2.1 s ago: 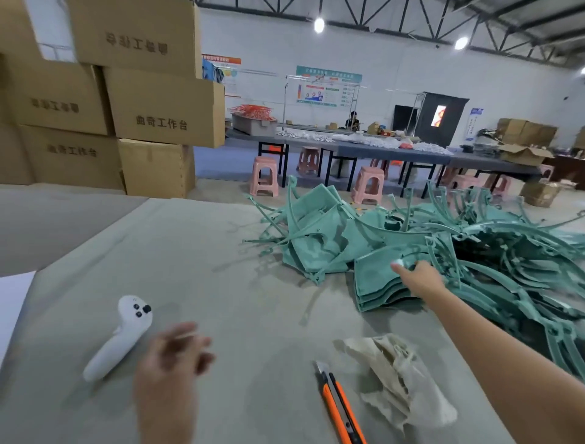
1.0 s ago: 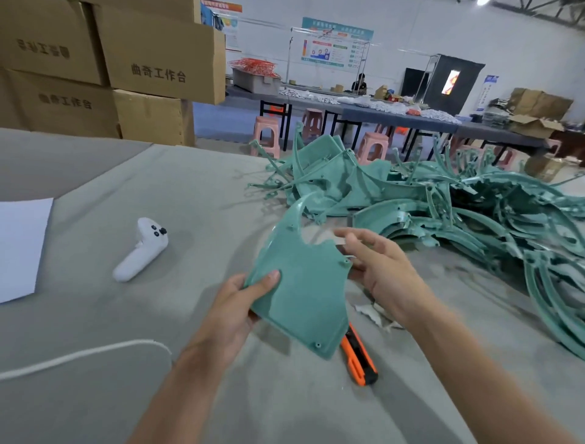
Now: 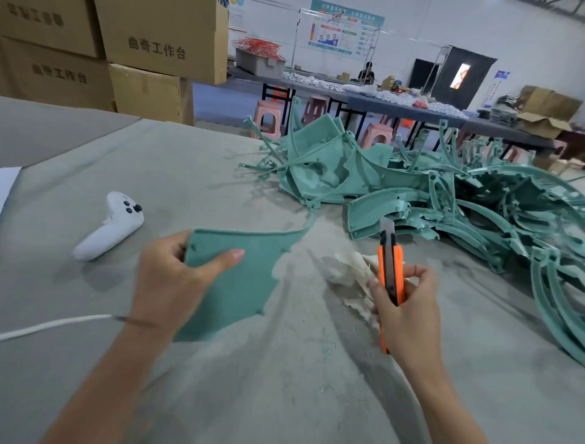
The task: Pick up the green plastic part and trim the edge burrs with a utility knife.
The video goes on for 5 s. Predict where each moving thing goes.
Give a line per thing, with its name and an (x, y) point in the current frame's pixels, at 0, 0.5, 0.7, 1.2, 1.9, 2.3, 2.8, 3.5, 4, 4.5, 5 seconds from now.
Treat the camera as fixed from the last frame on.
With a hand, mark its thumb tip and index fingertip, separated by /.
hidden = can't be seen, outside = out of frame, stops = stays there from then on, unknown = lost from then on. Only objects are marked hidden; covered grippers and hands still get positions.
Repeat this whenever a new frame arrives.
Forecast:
green curved plastic part: (242, 270) (162, 240) (290, 254) (278, 270) (280, 287) (277, 274) (273, 271) (273, 281) (274, 280) stops
orange and black utility knife: (391, 279) (389, 277) (391, 276) (365, 285) (362, 274) (346, 287) (337, 314) (327, 323) (322, 329) (310, 339) (310, 334)
left hand: (249, 254)/(235, 239) (156, 209)/(134, 192) (273, 277)/(278, 269) (259, 286)/(261, 280) (252, 294)/(246, 310) (244, 291)/(237, 296) (254, 287)/(243, 315) (263, 289)/(245, 325) (257, 289)/(246, 309) (250, 299)/(247, 295) (251, 298)/(249, 291)
right hand: (370, 279)/(395, 278) (366, 281)/(383, 262) (379, 276)/(371, 273) (354, 282)/(347, 286) (350, 270)/(345, 272) (332, 281)/(329, 291) (325, 294)/(311, 303) (308, 292)/(304, 314) (303, 289)/(299, 320) (290, 309)/(284, 338) (292, 314)/(291, 336)

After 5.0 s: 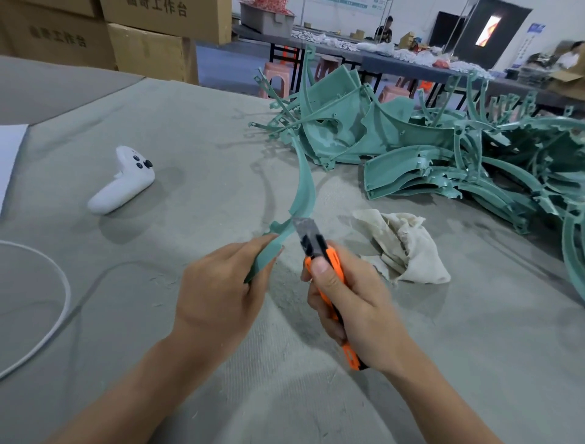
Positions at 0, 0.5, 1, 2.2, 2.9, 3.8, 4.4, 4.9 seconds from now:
green curved plastic part: (289, 225) (305, 234) (294, 232) (304, 229) (288, 222) (274, 221) (278, 219) (280, 222)
orange and black utility knife: (329, 282) (354, 252) (337, 259) (358, 248) (333, 272) (311, 268) (321, 266) (325, 263)
left hand: (268, 246)/(265, 240) (282, 254)/(279, 250) (270, 253)/(269, 243) (276, 247)/(274, 242) (265, 240)/(262, 230) (265, 240)/(260, 251) (264, 242)/(259, 237) (265, 247)/(262, 233)
right hand: (312, 259)/(310, 283) (339, 236)/(342, 264) (320, 251)/(329, 266) (340, 237)/(338, 228) (308, 266)/(302, 253) (296, 263)/(289, 264) (306, 256)/(297, 260) (310, 256)/(301, 261)

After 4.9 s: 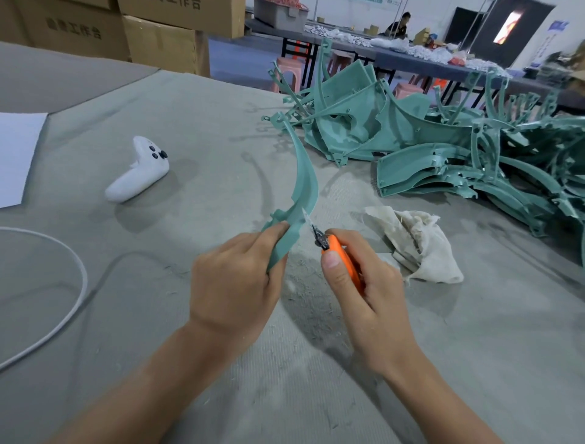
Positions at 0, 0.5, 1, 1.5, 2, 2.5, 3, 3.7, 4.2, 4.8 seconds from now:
green curved plastic part: (295, 215) (298, 215) (303, 215) (303, 215) (298, 212) (299, 221) (298, 223) (303, 223) (299, 220) (301, 226)
orange and black utility knife: (340, 256) (344, 257) (348, 253) (350, 253) (345, 261) (338, 252) (334, 258) (349, 248) (328, 257) (340, 253)
left hand: (280, 239)/(277, 225) (280, 234)/(273, 229) (283, 231)/(277, 231) (283, 236)/(279, 229) (277, 236)/(279, 219) (288, 228)/(280, 254) (297, 229)/(290, 257) (288, 229)/(276, 259) (287, 231)/(282, 254) (289, 231)/(278, 262)
right hand: (326, 249)/(316, 254) (328, 245)/(318, 250) (335, 241)/(325, 247) (337, 244)/(326, 247) (334, 251)/(320, 251) (324, 243)/(318, 237) (318, 249)/(310, 249) (334, 236)/(330, 242) (311, 248)/(302, 241) (328, 243)/(316, 246)

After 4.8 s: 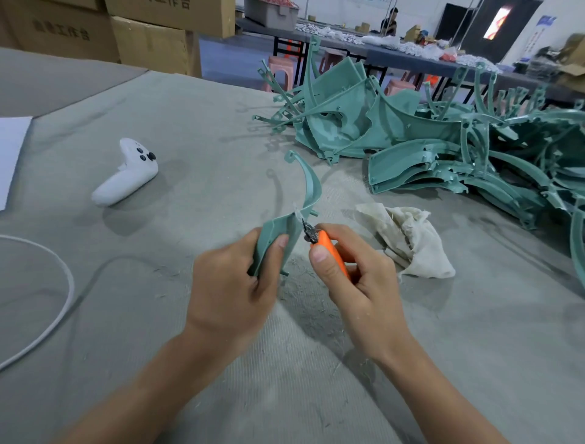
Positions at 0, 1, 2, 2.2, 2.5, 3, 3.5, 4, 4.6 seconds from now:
green curved plastic part: (289, 225) (298, 227) (305, 235) (301, 233) (301, 236) (308, 238) (330, 237) (319, 230) (327, 234)
orange and black utility knife: (328, 252) (349, 240) (372, 229) (356, 235) (362, 232) (371, 232) (394, 261) (395, 262) (396, 255)
left hand: (276, 231)/(267, 262) (281, 234)/(271, 267) (286, 242)/(270, 276) (281, 237)/(262, 275) (285, 239)/(264, 275) (283, 247)/(265, 276) (290, 256)/(310, 243) (269, 248)/(300, 237) (271, 276)/(305, 240)
right hand: (315, 242)/(305, 245) (340, 235)/(330, 241) (363, 220)/(352, 230) (352, 231)/(338, 237) (353, 224)/(344, 230) (363, 224)/(353, 235) (359, 222)/(368, 245) (358, 233)/(363, 242) (365, 215)/(364, 242)

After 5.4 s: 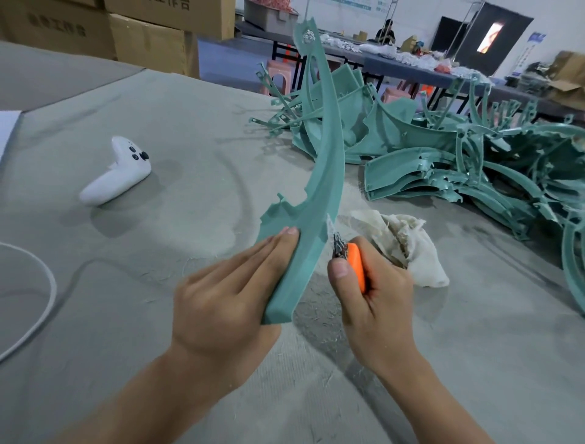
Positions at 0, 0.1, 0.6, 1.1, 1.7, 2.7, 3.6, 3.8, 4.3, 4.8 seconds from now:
green curved plastic part: (307, 220) (309, 222) (316, 229) (313, 228) (335, 244) (320, 226) (328, 233) (327, 235) (306, 218) (293, 214)
orange and black utility knife: (353, 264) (355, 264) (362, 257) (354, 264) (405, 231) (373, 239) (388, 231) (379, 235) (345, 256) (354, 250)
left hand: (261, 255)/(288, 228) (257, 275)/(289, 231) (266, 289)/(293, 245) (280, 262)/(293, 229) (283, 283)/(306, 255) (257, 273)/(294, 231) (267, 280)/(303, 240) (273, 281)/(306, 244) (274, 255)/(278, 218) (254, 259)/(271, 218)
right hand: (338, 252)/(359, 284) (340, 249)/(360, 283) (348, 240)/(363, 281) (338, 250)/(358, 283) (394, 211)/(387, 256) (398, 215)/(351, 225) (417, 214)/(367, 225) (404, 218)/(365, 237) (369, 238)/(332, 263) (371, 242)/(335, 247)

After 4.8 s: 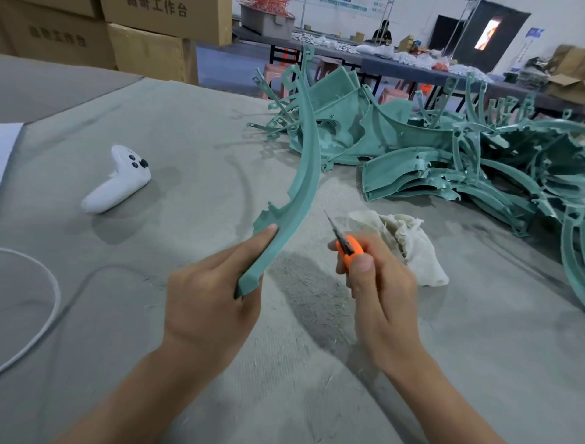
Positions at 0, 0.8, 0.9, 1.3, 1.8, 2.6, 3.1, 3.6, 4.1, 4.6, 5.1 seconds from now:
green curved plastic part: (289, 217) (293, 221) (298, 221) (301, 222) (301, 224) (300, 223) (296, 224) (296, 223) (307, 224) (300, 221) (303, 227)
orange and black utility knife: (349, 251) (337, 257) (345, 252) (345, 256) (342, 261) (341, 256) (337, 265) (341, 264) (351, 247) (344, 257) (374, 229)
left hand: (252, 262)/(268, 222) (271, 254)/(281, 229) (274, 257)/(283, 232) (281, 253)/(289, 228) (281, 255)/(286, 242) (277, 256)/(278, 260) (278, 256)/(282, 250) (277, 255)/(282, 246) (284, 262)/(288, 253) (278, 253)/(282, 241) (261, 272)/(282, 237)
right hand: (365, 243)/(331, 249) (329, 249)/(326, 241) (333, 245)/(332, 236) (336, 245)/(329, 236) (334, 248)/(324, 243) (325, 245)/(320, 243) (323, 252)/(319, 249) (326, 253)/(321, 254) (335, 236)/(331, 241) (331, 246)/(324, 244) (372, 224)/(358, 238)

